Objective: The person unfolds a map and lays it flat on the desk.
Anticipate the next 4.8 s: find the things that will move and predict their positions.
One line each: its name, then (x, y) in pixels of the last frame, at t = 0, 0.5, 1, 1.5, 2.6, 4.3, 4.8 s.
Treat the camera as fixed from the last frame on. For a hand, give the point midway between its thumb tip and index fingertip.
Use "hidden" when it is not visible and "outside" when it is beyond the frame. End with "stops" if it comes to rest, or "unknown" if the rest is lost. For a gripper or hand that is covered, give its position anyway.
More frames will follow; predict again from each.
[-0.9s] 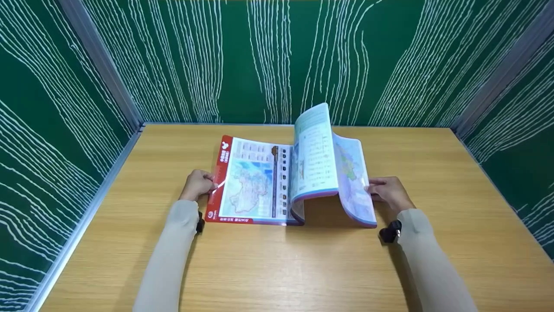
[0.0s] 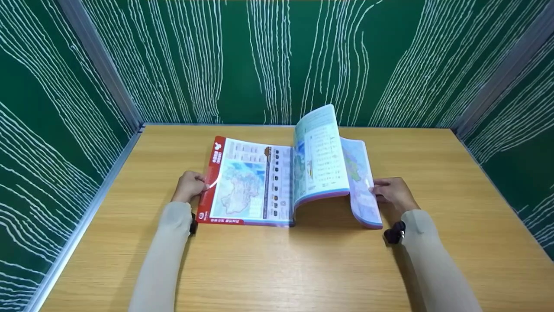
laminated tri-fold map: (309, 171) (309, 171) (309, 170) (308, 170) (305, 171) (298, 176) (298, 178)
left hand: (219, 182) (213, 182) (208, 182) (204, 183) (195, 182) (182, 182) (182, 183)
right hand: (381, 185) (383, 185) (387, 185) (390, 185) (397, 185) unknown

